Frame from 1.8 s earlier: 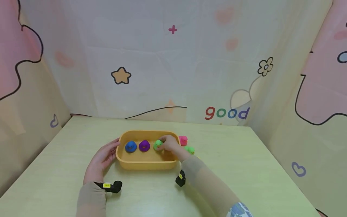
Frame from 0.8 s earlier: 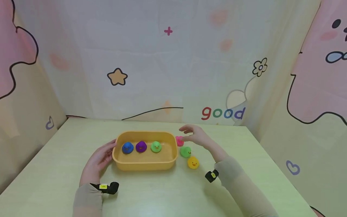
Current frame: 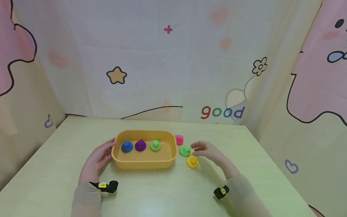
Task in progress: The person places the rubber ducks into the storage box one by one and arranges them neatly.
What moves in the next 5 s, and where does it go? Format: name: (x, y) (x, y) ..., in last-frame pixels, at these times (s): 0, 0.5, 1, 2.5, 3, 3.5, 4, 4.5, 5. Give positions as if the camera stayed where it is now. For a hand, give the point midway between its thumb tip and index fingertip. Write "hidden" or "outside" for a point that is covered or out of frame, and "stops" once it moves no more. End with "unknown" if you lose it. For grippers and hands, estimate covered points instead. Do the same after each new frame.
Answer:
yellow rubber duck: (192, 162) (192, 162) (192, 161) (196, 151) (192, 144) (179, 137) (153, 141) (133, 149) (127, 155)
right hand: (192, 147) (194, 151) (193, 157) (196, 148) (192, 142) (179, 135) (156, 140) (136, 147) (131, 152)

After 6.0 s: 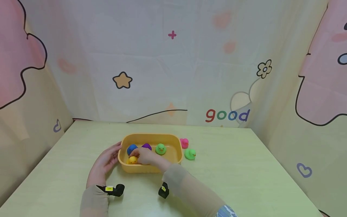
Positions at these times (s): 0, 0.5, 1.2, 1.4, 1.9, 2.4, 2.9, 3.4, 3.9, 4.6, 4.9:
green rubber duck: (190, 154) (190, 154) (190, 154) (190, 154) (190, 154) (190, 154) (190, 154) (192, 151) (196, 145) (196, 141) (192, 136)
right hand: (139, 157) (142, 152) (180, 138) (190, 140) (193, 147) (192, 151) (192, 151) (193, 148) (196, 143) (196, 138) (192, 133)

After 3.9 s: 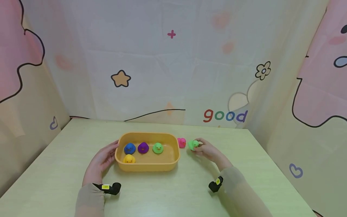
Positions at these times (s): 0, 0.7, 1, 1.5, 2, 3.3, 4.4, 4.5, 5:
green rubber duck: (194, 145) (193, 141) (189, 136) (174, 133) (154, 138) (141, 156) stops
right hand: (193, 143) (194, 138) (190, 133) (176, 131) (157, 136) (145, 154) (152, 152) (155, 150) (172, 132)

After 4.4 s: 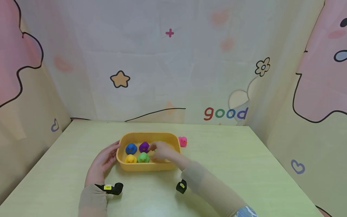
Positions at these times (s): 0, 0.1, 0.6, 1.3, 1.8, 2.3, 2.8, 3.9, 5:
pink rubber duck: (183, 142) (183, 142) (183, 142) (183, 142) (183, 141) (182, 142) (185, 139) (182, 134) (159, 149)
right hand: (153, 151) (156, 150) (172, 132) (185, 135) (184, 139) (182, 140) (186, 136) (183, 132) (160, 147)

